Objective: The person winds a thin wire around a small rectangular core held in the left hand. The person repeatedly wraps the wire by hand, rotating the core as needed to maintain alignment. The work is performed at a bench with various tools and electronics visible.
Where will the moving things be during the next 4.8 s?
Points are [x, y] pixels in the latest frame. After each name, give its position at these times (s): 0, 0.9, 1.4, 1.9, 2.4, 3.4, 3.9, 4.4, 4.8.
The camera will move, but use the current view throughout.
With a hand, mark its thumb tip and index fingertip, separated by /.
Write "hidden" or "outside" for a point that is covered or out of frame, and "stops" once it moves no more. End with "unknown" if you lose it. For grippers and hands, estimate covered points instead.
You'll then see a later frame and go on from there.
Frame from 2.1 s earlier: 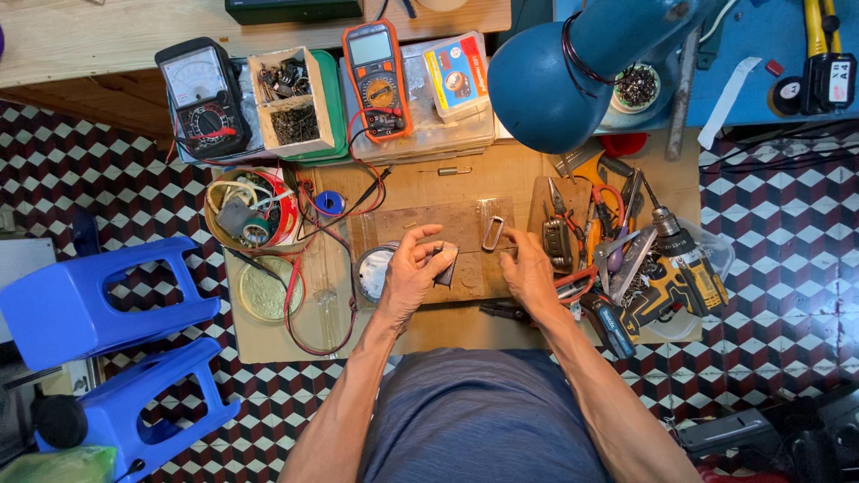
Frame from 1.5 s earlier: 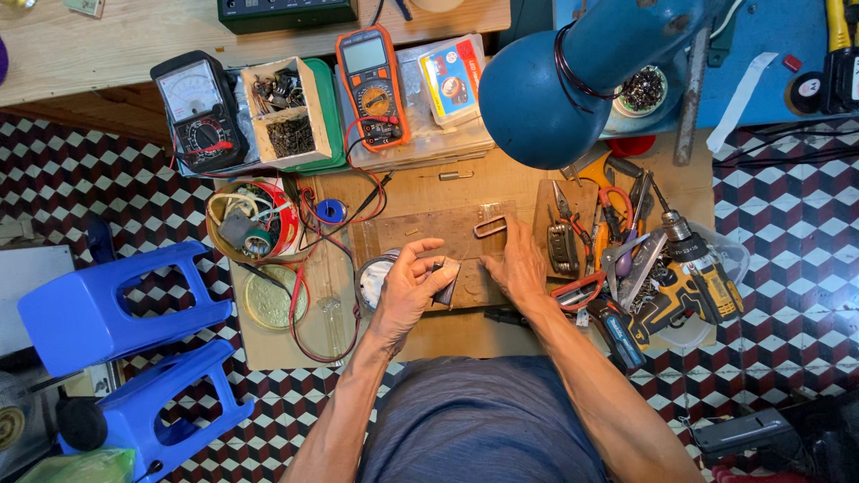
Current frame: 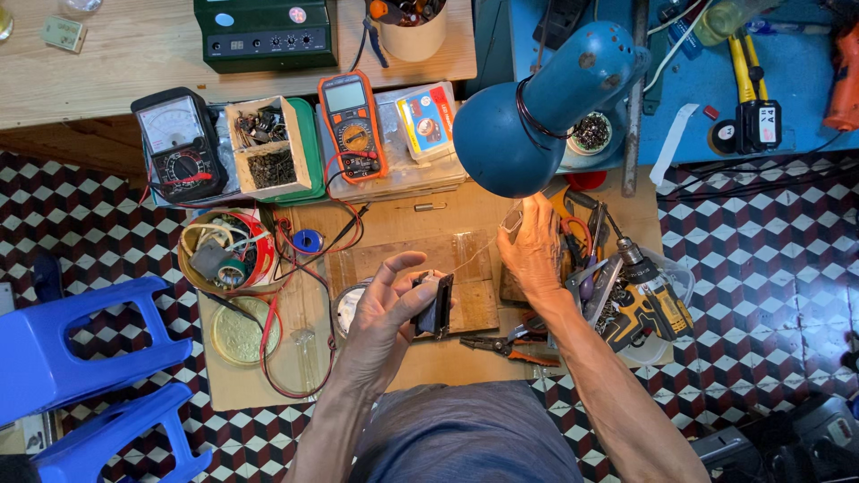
black rectangular bobbin core: [434, 305] [390, 316] [367, 323] [419, 320] [421, 299] [459, 252] [456, 230] [451, 209] [454, 210]
rectangular copper wire coil: [511, 220] [495, 236] [466, 272] stops
left hand: [426, 290]/[421, 261] [371, 293]/[378, 258] [347, 304]/[350, 272] [429, 314]/[423, 283] [435, 301]/[430, 268] [452, 259]/[454, 220] [447, 229]/[454, 214] [445, 202]/[449, 189] [448, 207]/[448, 191]
right hand: [500, 227]/[524, 184] [476, 247]/[500, 197] [451, 278]/[466, 234] [475, 268]/[453, 251] [469, 280]/[466, 280] [481, 219]/[476, 225] [481, 228]/[475, 234] [476, 246]/[472, 251] [477, 248]/[473, 251]

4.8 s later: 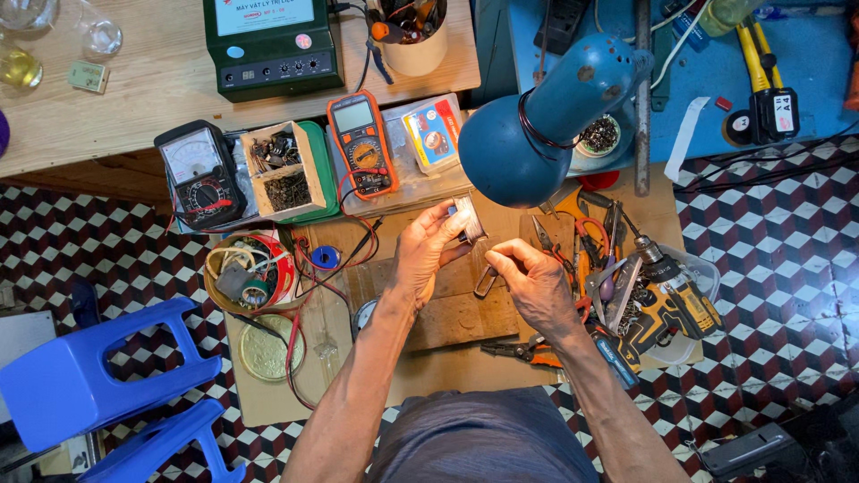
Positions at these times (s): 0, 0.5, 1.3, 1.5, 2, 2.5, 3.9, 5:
black rectangular bobbin core: [466, 220] [465, 222] [467, 264] [467, 265] [470, 271] [455, 244] [450, 242] [452, 292]
left hand: [460, 218]/[458, 201] [458, 220]/[458, 204] [465, 266]/[464, 240] [464, 268]/[463, 243] [465, 274]/[465, 248] [449, 240]/[456, 229] [444, 235]/[449, 226] [451, 294]/[449, 270]
right hand: [491, 257]/[487, 261] [491, 258]/[487, 263] [481, 238]/[485, 234] [480, 243]/[483, 237] [484, 241]/[486, 241] [477, 269]/[476, 274] unknown

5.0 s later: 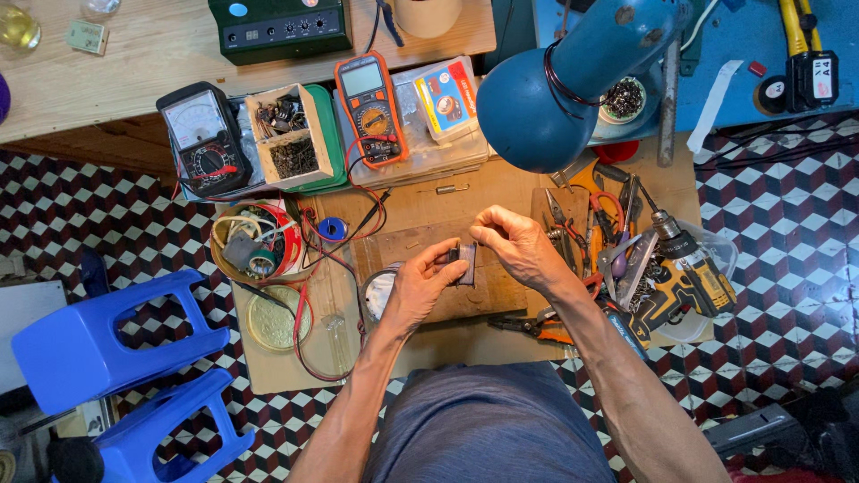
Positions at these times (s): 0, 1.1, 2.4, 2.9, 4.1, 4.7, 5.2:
black rectangular bobbin core: [462, 264] [459, 272] [449, 245] [450, 243] [454, 251] [434, 247] [453, 207]
rectangular copper wire coil: hidden [480, 223] [486, 248] [486, 248] [481, 254] [481, 251] [488, 266]
left hand: [461, 266]/[459, 242] [458, 275]/[456, 251] [446, 232]/[446, 223] [449, 231]/[448, 218] [454, 256]/[443, 233] [425, 253]/[416, 224] [441, 206]/[441, 190]
right hand: [477, 230]/[478, 232] [475, 242]/[477, 247] [465, 266]/[465, 266] [468, 267]/[468, 268] [486, 257]/[481, 230] [492, 249]/[486, 236] [490, 233]/[469, 234]

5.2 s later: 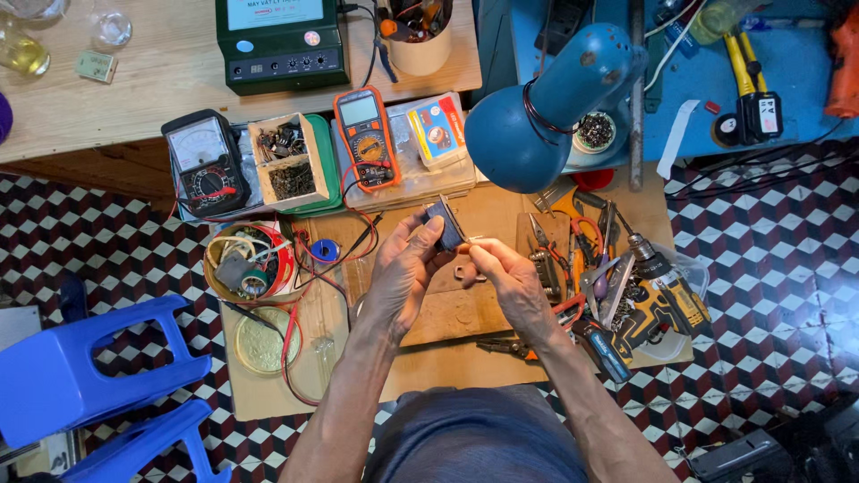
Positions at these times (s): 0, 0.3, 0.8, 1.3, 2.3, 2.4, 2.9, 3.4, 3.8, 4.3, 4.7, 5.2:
black rectangular bobbin core: [443, 225] [449, 225] [454, 234] [462, 239] [470, 295] [471, 295] [478, 294] [472, 253] stops
left hand: [432, 223]/[432, 210] [438, 221]/[439, 209] [445, 230]/[447, 218] [462, 239]/[451, 220] [469, 299]/[468, 272] [472, 297]/[470, 270] [477, 298]/[476, 271] [468, 251]/[471, 236] [471, 251]/[469, 234] stops
right hand: [478, 249]/[458, 251] [483, 276]/[477, 278] [486, 286]/[482, 285] [488, 283]/[487, 284] [485, 243]/[485, 245] [487, 242]/[487, 244] [493, 247]/[490, 258] [488, 291]/[487, 295] stops

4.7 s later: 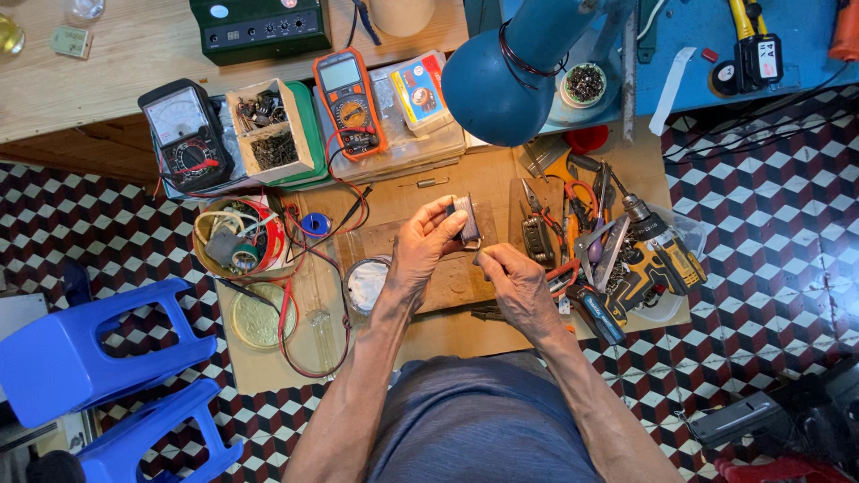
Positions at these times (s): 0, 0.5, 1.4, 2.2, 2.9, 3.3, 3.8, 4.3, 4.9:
black rectangular bobbin core: [464, 220] [462, 220] [457, 221] [449, 234] [435, 268] [437, 268] [438, 266] [434, 234] [438, 224]
left hand: [457, 217]/[456, 199] [456, 217]/[451, 199] [452, 217]/[447, 198] [448, 232]/[442, 211] [437, 268]/[431, 245] [437, 269]/[433, 248] [436, 266]/[435, 246] [426, 224]/[427, 214] [433, 214]/[432, 204]
right hand: [484, 258]/[484, 263] [481, 259]/[481, 264] [478, 260]/[477, 266] [468, 251]/[465, 256] [446, 230]/[457, 235] [446, 229]/[453, 234] [444, 223]/[446, 237] [451, 237]/[447, 249] [462, 245]/[462, 250]

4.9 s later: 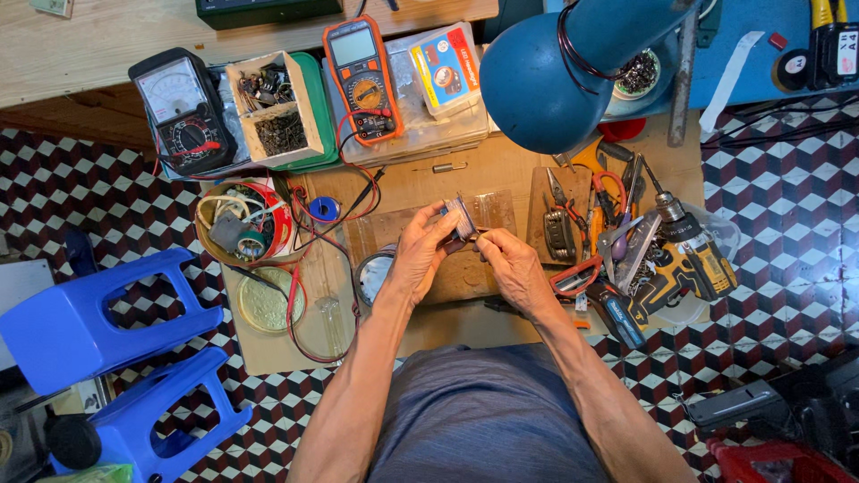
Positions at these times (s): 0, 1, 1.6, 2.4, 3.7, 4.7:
black rectangular bobbin core: [458, 221] [450, 240] [470, 268] [484, 260] [485, 199] [468, 213]
left hand: [454, 212]/[451, 197] [458, 237]/[446, 212] [469, 270]/[466, 249] [482, 267]/[479, 237] [482, 198]/[477, 171] [472, 217]/[459, 186]
right hand: [483, 243]/[481, 247] [472, 236]/[473, 243] [482, 199]/[484, 209] [499, 199]/[498, 211] [505, 235]/[497, 239] [490, 229]/[484, 240]

